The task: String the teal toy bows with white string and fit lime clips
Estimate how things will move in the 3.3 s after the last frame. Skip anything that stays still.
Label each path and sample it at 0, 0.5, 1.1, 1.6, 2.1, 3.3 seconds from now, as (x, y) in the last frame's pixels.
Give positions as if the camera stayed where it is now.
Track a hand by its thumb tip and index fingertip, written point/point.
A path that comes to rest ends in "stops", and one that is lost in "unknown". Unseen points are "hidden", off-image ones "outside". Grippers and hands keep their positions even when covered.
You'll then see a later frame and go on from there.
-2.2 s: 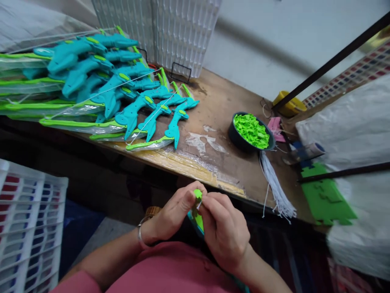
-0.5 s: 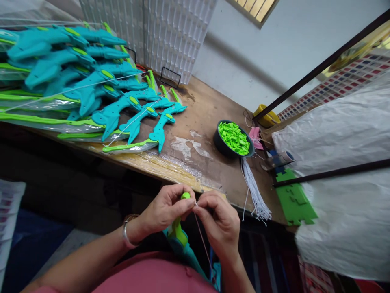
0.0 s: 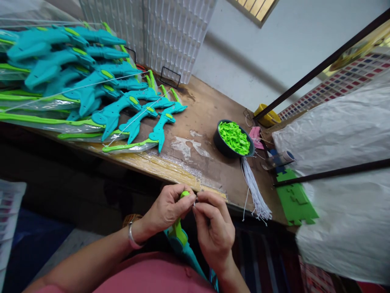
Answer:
white bow string: (196, 207) (204, 237) (194, 206) (195, 197) (196, 212) (200, 230)
left hand: (197, 195)/(188, 206) (201, 201)/(194, 205) (196, 195)/(190, 202) (197, 187)/(189, 198) (197, 188)/(189, 200) (197, 190)/(191, 201)
right hand: (199, 208)/(193, 208) (200, 202)/(202, 204) (197, 202)/(193, 199) (198, 193)/(194, 193) (204, 198)/(199, 200) (207, 203)/(204, 205)

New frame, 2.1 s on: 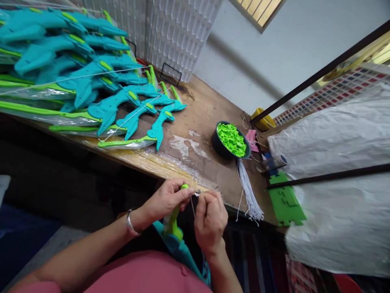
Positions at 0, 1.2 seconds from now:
white bow string: (194, 212) (198, 230)

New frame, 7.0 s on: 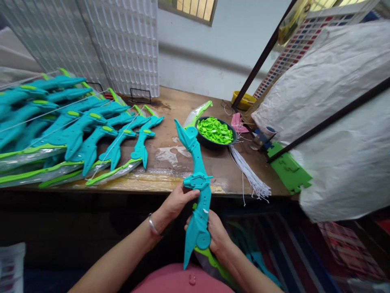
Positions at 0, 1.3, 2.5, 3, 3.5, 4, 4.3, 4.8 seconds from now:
teal toy bow with lime limbs: (199, 182) (205, 191) (207, 194) (203, 194) (203, 197) (200, 193) (197, 179) (191, 170)
lime plastic clip: hidden (211, 195) (209, 197) (203, 197) (203, 201) (199, 197) (197, 182) hidden
left hand: (201, 190)/(202, 183) (206, 199)/(202, 183) (209, 200)/(208, 188) (203, 198)/(202, 188) (204, 201)/(203, 193) (200, 197)/(198, 191) (186, 178)/(193, 175) (189, 166)/(193, 169)
right hand: (196, 206)/(195, 215) (214, 197)/(215, 194) (209, 200)/(209, 185) (204, 200)/(208, 198) (205, 204)/(209, 203) (200, 199)/(199, 186) (199, 182)/(193, 173) (216, 136)/(216, 136)

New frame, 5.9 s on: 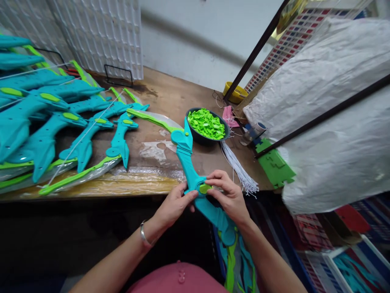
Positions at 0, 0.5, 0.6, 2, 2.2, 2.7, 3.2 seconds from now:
teal toy bow with lime limbs: (201, 188) (203, 193) (203, 194) (201, 202) (201, 203) (199, 199) (190, 215)
lime plastic clip: (205, 188) (207, 195) (207, 196) (205, 205) (204, 206) (201, 199) (196, 212)
white bow string: hidden hidden hidden hidden hidden (235, 188) (230, 169)
left hand: (202, 190)/(200, 192) (208, 199)/(205, 193) (208, 199)/(205, 195) (205, 207)/(204, 201) (202, 208)/(200, 204) (202, 201)/(199, 196) (196, 199)/(197, 199)
right hand: (208, 189)/(205, 184) (209, 194)/(210, 190) (210, 196)/(212, 193) (206, 205)/(206, 195) (205, 204)/(206, 198) (226, 173)/(227, 179) (226, 173)/(226, 174)

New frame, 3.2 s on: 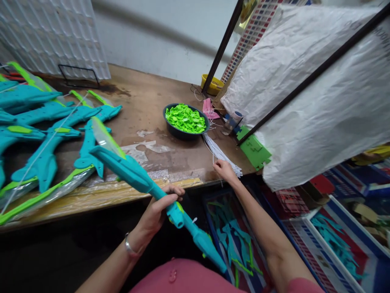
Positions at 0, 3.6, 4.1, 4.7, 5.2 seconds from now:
teal toy bow with lime limbs: (174, 211) (166, 223) (174, 241) (160, 274) (145, 280)
white bow string: (213, 159) (223, 194) (238, 216) (156, 211) (99, 216)
left hand: (178, 194)/(180, 193) (82, 264)/(110, 185) (3, 248)/(65, 199) (69, 210)/(72, 201) (72, 218)/(89, 220)
right hand: (210, 163)/(211, 165) (228, 196)/(228, 199) (244, 219)/(246, 221) (167, 209)/(160, 211) (114, 211)/(101, 219)

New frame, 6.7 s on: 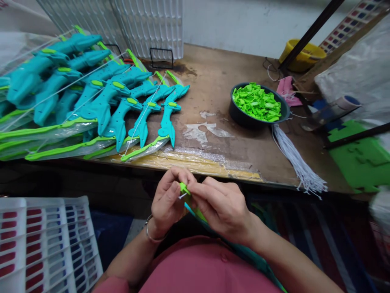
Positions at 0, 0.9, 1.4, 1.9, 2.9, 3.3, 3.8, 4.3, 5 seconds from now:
teal toy bow with lime limbs: (235, 247) (252, 249) (248, 249) (251, 248) (252, 250) (251, 249) (254, 248) (266, 257) (259, 252)
white bow string: (183, 195) (230, 194) (290, 236) (293, 236) (292, 237) (291, 236) (297, 240) (343, 272) (299, 244)
left hand: (179, 182)/(187, 188) (206, 176)/(210, 178) (205, 181)/(204, 187) (206, 179)/(206, 185) (208, 185)/(207, 187) (212, 188)/(206, 185) (209, 185)/(208, 190) (216, 188)/(211, 194) (213, 184)/(211, 190)
right hand: (195, 196)/(184, 190) (239, 161)/(233, 169) (208, 187)/(206, 193) (212, 182)/(213, 181) (209, 186)/(211, 186) (207, 185)/(210, 184) (207, 188)/(212, 193) (219, 190)/(219, 198) (217, 186)/(216, 191)

